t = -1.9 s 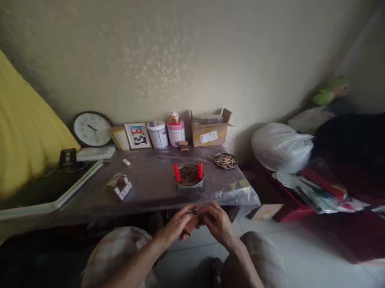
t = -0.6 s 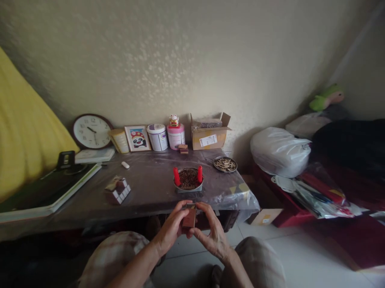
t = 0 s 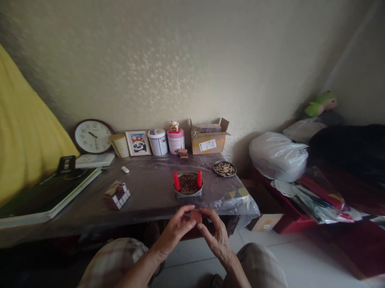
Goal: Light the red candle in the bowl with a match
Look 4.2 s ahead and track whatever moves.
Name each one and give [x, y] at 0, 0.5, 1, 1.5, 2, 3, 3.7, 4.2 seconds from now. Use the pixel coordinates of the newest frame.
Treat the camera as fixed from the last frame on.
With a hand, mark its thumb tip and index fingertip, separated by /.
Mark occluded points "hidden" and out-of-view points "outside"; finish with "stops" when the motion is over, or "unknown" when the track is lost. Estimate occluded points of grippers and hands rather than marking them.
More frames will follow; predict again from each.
small brown matchbox: [196, 217] [192, 215] [194, 217] [196, 215] [191, 214] [185, 208] [178, 205] [180, 206]
wooden match: hidden [206, 214] [204, 215] [203, 215] [197, 210] [205, 201] [213, 193] [211, 190]
left hand: [194, 220]/[196, 208] [191, 216]/[193, 207] [194, 218]/[196, 210] [194, 217]/[194, 210] [189, 213]/[190, 208] [181, 208]/[183, 206] [177, 203]/[179, 203] [177, 205]/[179, 204]
right hand: [199, 224]/[200, 213] [216, 211]/[215, 208] [213, 211]/[214, 207] [208, 216]/[206, 213] [202, 214]/[200, 210] [208, 203]/[205, 201] [218, 198]/[215, 198] [217, 195]/[215, 195]

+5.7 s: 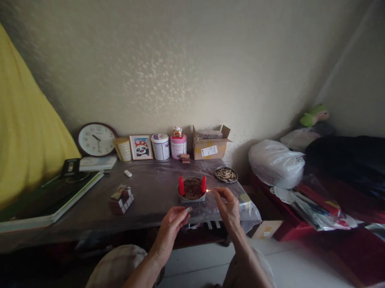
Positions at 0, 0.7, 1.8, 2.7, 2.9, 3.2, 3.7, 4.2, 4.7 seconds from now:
wooden match: [211, 190] [210, 187] [210, 180] [209, 176] stops
right hand: [215, 191]/[213, 193] [214, 188]/[211, 188] [214, 182]/[213, 182] [213, 177]/[212, 178] stops

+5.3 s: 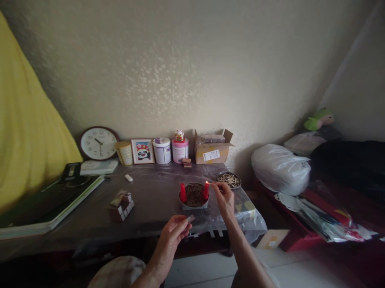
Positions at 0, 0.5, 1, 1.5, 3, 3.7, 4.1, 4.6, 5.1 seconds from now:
small brown matchbox: [189, 219] [189, 220] [189, 219] [190, 220] [197, 230] [195, 234] stops
wooden match: [210, 183] [210, 183] [211, 181] [235, 181] hidden hidden hidden hidden hidden
left hand: [187, 219]/[188, 219] [187, 219]/[188, 220] [187, 218]/[187, 220] [187, 219]/[188, 220] [194, 229]/[194, 231] [196, 240]/[194, 231] [193, 242]/[194, 229] stops
right hand: [214, 184]/[213, 186] [214, 184]/[213, 185] [215, 183]/[215, 185] [238, 180]/[239, 184] [206, 227]/[204, 233] [198, 241]/[196, 231] stops

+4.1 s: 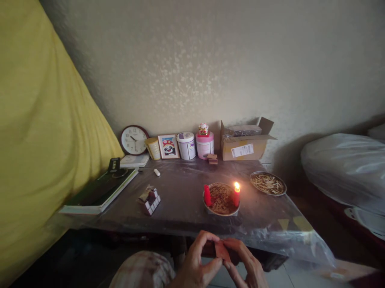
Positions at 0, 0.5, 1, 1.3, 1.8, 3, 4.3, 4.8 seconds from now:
small brown matchbox: [222, 251] [222, 252] [222, 253] [222, 254] [223, 254] [221, 259] hidden hidden

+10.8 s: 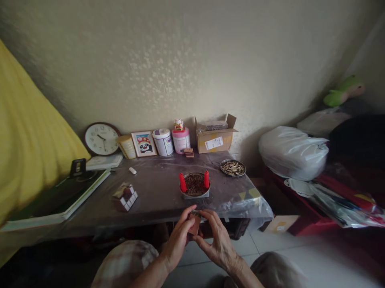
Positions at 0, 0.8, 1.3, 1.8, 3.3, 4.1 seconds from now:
small brown matchbox: [194, 224] [200, 224] [200, 231] [220, 225] [212, 216] [203, 206]
wooden match: hidden hidden hidden [236, 208] [218, 213] [211, 203]
left hand: [192, 217]/[195, 206] [197, 220]/[201, 217] [198, 232]/[196, 221] [219, 225]/[216, 217] [209, 217]/[211, 211] [200, 207]/[202, 204]
right hand: [195, 237]/[199, 213] [202, 231]/[200, 220] [212, 226]/[209, 217] [247, 215]/[240, 214] [225, 221]/[220, 218] [218, 211]/[213, 207]

